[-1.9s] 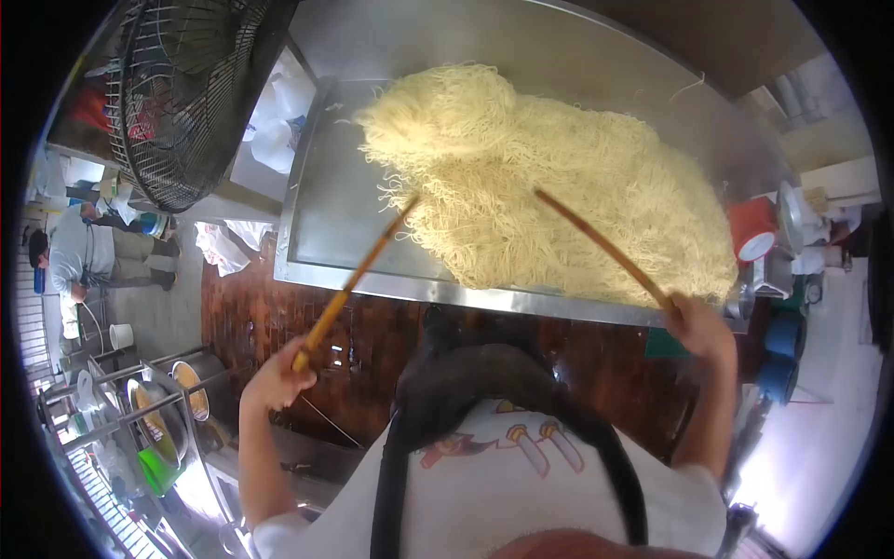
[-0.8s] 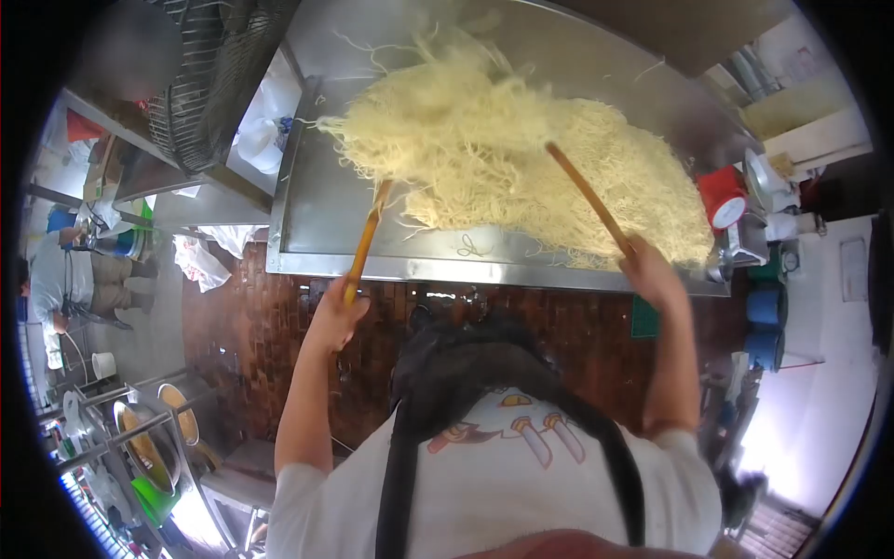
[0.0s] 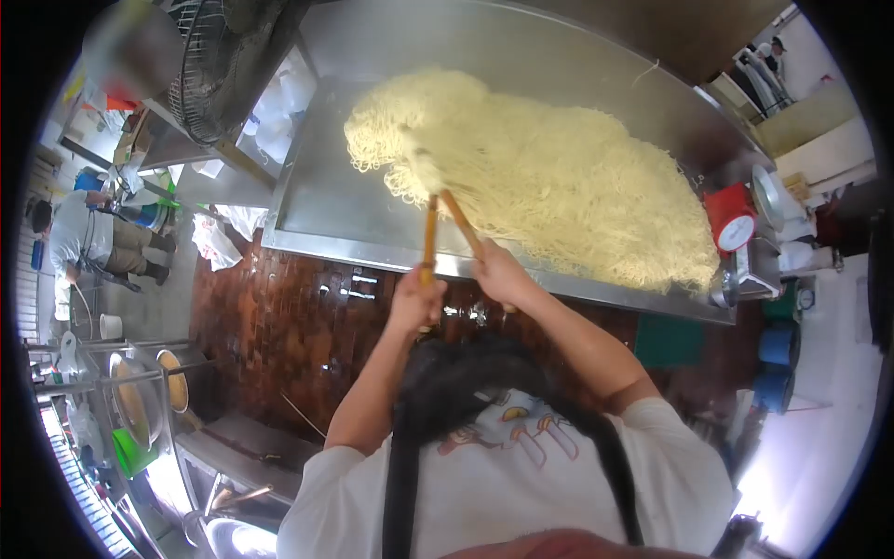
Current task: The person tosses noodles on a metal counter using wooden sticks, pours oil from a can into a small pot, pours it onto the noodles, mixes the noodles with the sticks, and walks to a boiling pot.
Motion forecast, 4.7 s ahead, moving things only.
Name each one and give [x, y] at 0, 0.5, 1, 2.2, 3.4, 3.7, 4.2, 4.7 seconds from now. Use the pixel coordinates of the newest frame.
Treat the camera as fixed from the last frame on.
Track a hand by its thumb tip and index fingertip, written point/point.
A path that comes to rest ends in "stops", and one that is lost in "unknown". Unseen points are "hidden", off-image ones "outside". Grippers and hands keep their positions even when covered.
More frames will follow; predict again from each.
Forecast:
bamboo stick: [430, 238] [323, 248] [294, 203] [364, 164] [355, 160] [384, 183] [544, 296] hidden
bamboo stick: [464, 228] [559, 235] [398, 204] [517, 174] [426, 180] [450, 226] [450, 226] hidden
pile of yellow noodles: [531, 175] [503, 157] [502, 160] [501, 139] [528, 168] [532, 179] stops
left hand: [443, 287]/[435, 264] [315, 338]/[314, 313] [277, 300]/[273, 270] [375, 226]/[369, 205] [333, 211]/[331, 190] [367, 234]/[355, 202] [624, 370]/[635, 343] [704, 351]/[712, 334]
right hand: [472, 259]/[481, 252] [600, 286]/[600, 268] [414, 226]/[417, 220] [540, 227]/[547, 216] [446, 202]/[449, 192] [539, 253]/[542, 234] [644, 425]/[647, 416] [715, 410]/[715, 404]

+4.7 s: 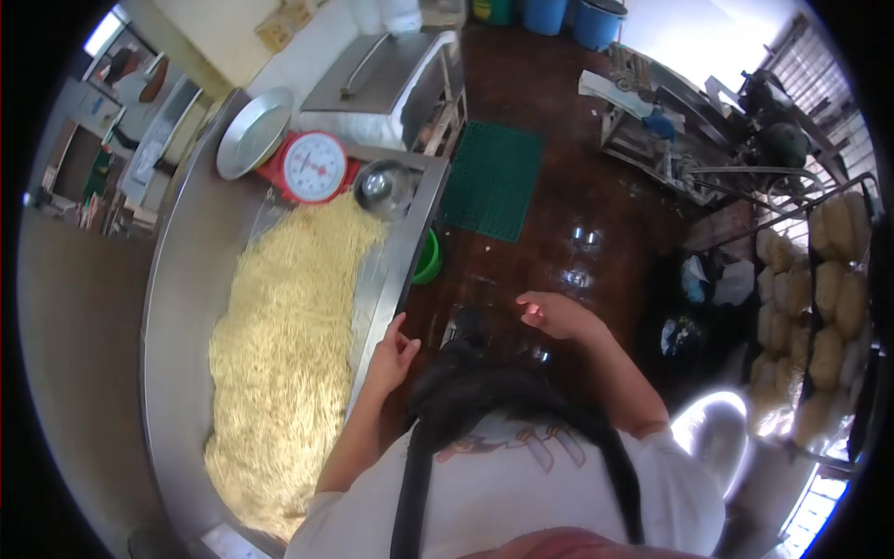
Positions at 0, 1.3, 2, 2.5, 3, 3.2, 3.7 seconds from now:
left hand: [417, 344]/[401, 315] outside outside outside [393, 20]/[395, 22] [388, 25]/[391, 25] [411, 17]/[409, 21]
right hand: [527, 320]/[523, 303] [517, 4]/[510, 5] outside outside outside outside outside

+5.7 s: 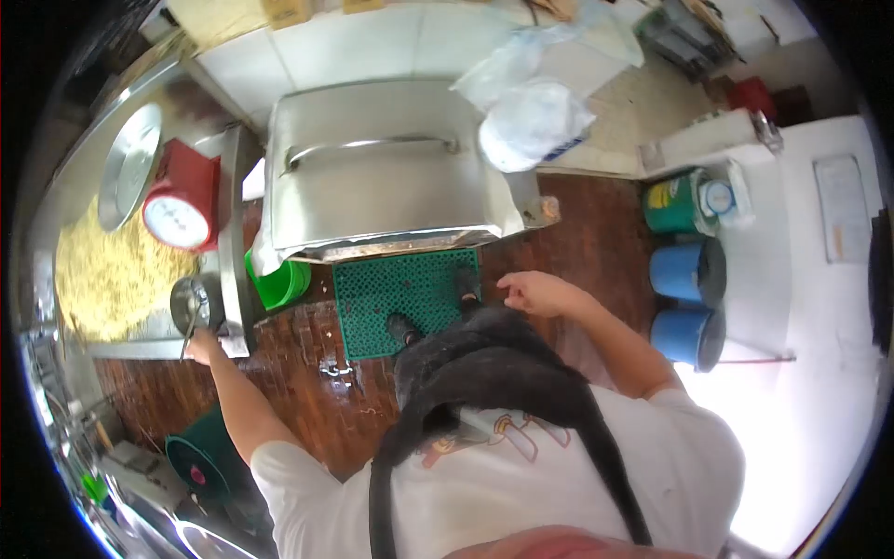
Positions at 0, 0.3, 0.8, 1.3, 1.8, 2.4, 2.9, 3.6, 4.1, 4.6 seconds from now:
small steel pot: [197, 303] [196, 301] [362, 230] [642, 160] [641, 134] [640, 183] [631, 190] [598, 168] [561, 154] [552, 159]
left hand: [204, 327]/[202, 337] [200, 327]/[205, 326] [331, 287]/[310, 279] [602, 174]/[591, 163] [619, 148]/[602, 146] [627, 202]/[616, 200] [620, 213]/[611, 208] [595, 193]/[586, 190] [561, 171]/[551, 173] [555, 173]/[546, 180]
right hand: [508, 304]/[501, 287] [534, 305]/[529, 287] [638, 249]/[627, 235] [660, 164]/[650, 150] [652, 136]/[641, 114] [646, 168]/[626, 147] [641, 165]/[624, 154] [601, 127]/[595, 120] [564, 104]/[560, 101] [559, 116]/[557, 112]

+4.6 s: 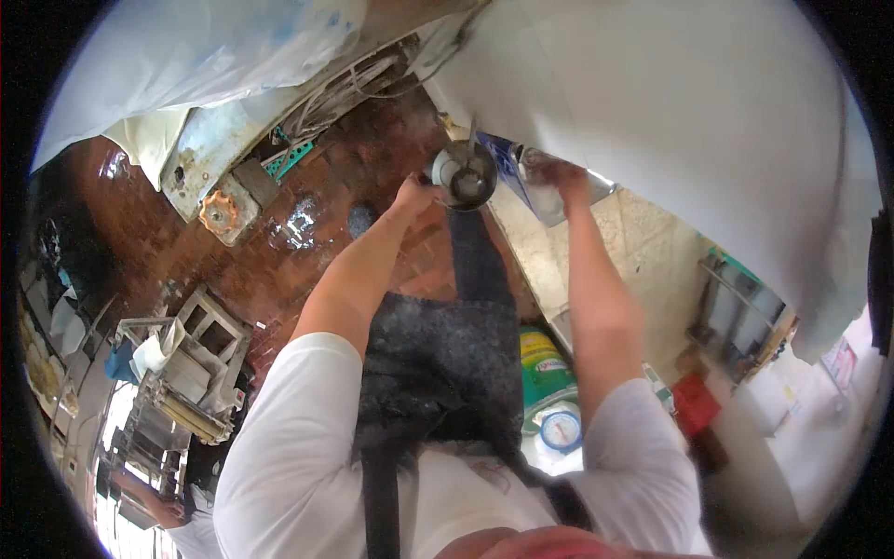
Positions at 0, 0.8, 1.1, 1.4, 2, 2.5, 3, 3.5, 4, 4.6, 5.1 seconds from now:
small steel pot: [462, 175] [424, 193] [407, 195] [395, 195] [383, 199] [384, 201] [408, 203] [466, 199] [434, 237] [349, 310] [209, 378]
blue and silver oil can: [542, 179] [512, 193] [496, 198] [483, 201] [469, 207] [470, 207] [491, 203] [535, 178] [519, 181] [465, 232] [465, 232]
left hand: [440, 191]/[428, 182] [406, 211]/[394, 197] [390, 214]/[376, 199] [381, 215]/[367, 201] [370, 218]/[365, 210] [372, 222]/[368, 214] [393, 222]/[384, 210] [446, 218]/[434, 201] [411, 258]/[405, 239] [337, 344]/[331, 319] [217, 410]/[211, 386]
right hand: [556, 163]/[563, 159] [499, 208]/[505, 211] [481, 216]/[485, 218] [462, 228]/[465, 230] [443, 241]/[445, 242] [444, 241]/[446, 242] [494, 213]/[492, 222] [551, 171]/[550, 172] [539, 168]/[538, 167] [443, 290]/[441, 273] [299, 378]/[297, 354]

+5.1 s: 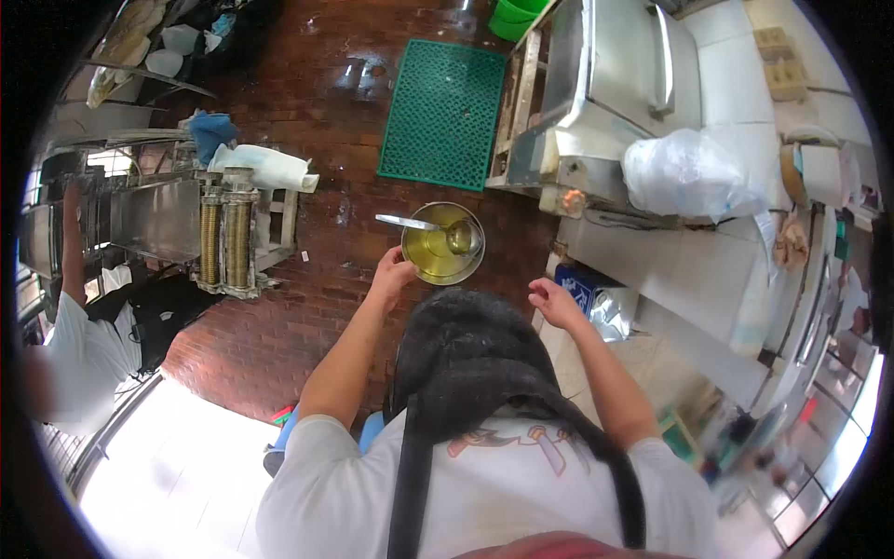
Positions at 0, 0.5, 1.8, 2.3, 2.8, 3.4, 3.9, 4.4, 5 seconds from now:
small steel pot: [443, 243] [388, 158] outside outside hidden hidden hidden hidden hidden
left hand: [415, 265]/[414, 248] [358, 185]/[360, 175] outside unknown
right hand: [531, 298]/[533, 286] [525, 214]/[526, 202] outside unknown

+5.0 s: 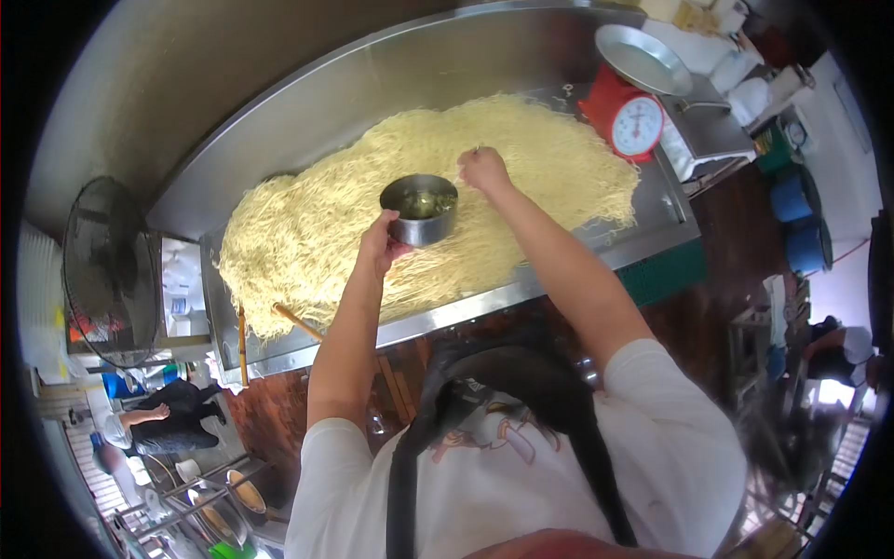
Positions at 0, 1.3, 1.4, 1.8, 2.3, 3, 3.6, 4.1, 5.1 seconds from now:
bamboo stick: [243, 347] [243, 347] [243, 347] [243, 347] [243, 347] [243, 347] [242, 343] [252, 334] [394, 190]
bamboo stick: [300, 324] [300, 324] [300, 324] [300, 324] [300, 324] [300, 324] [300, 324] [304, 324] [514, 190]
small steel pot: [419, 210] [392, 269] [418, 256] [511, 162] [625, 206] [656, 200] stops
metal ladle: [454, 170] [401, 268] [425, 251] [527, 168] [675, 198] stops
left hand: [395, 210]/[401, 220] [382, 267]/[375, 281] [407, 251]/[397, 265] [526, 165]/[509, 172] [629, 207]/[622, 214] [615, 229]/[605, 217] [256, 367]/[240, 376] [262, 361]/[261, 373] [401, 289]/[399, 274]
right hand: [464, 153]/[462, 164] [417, 255]/[420, 252] [441, 248]/[444, 246] [559, 175]/[561, 180] [656, 273]/[656, 261] [637, 291]/[635, 281] [419, 344]/[414, 334] [323, 359]/[315, 336] [576, 276]/[564, 261]

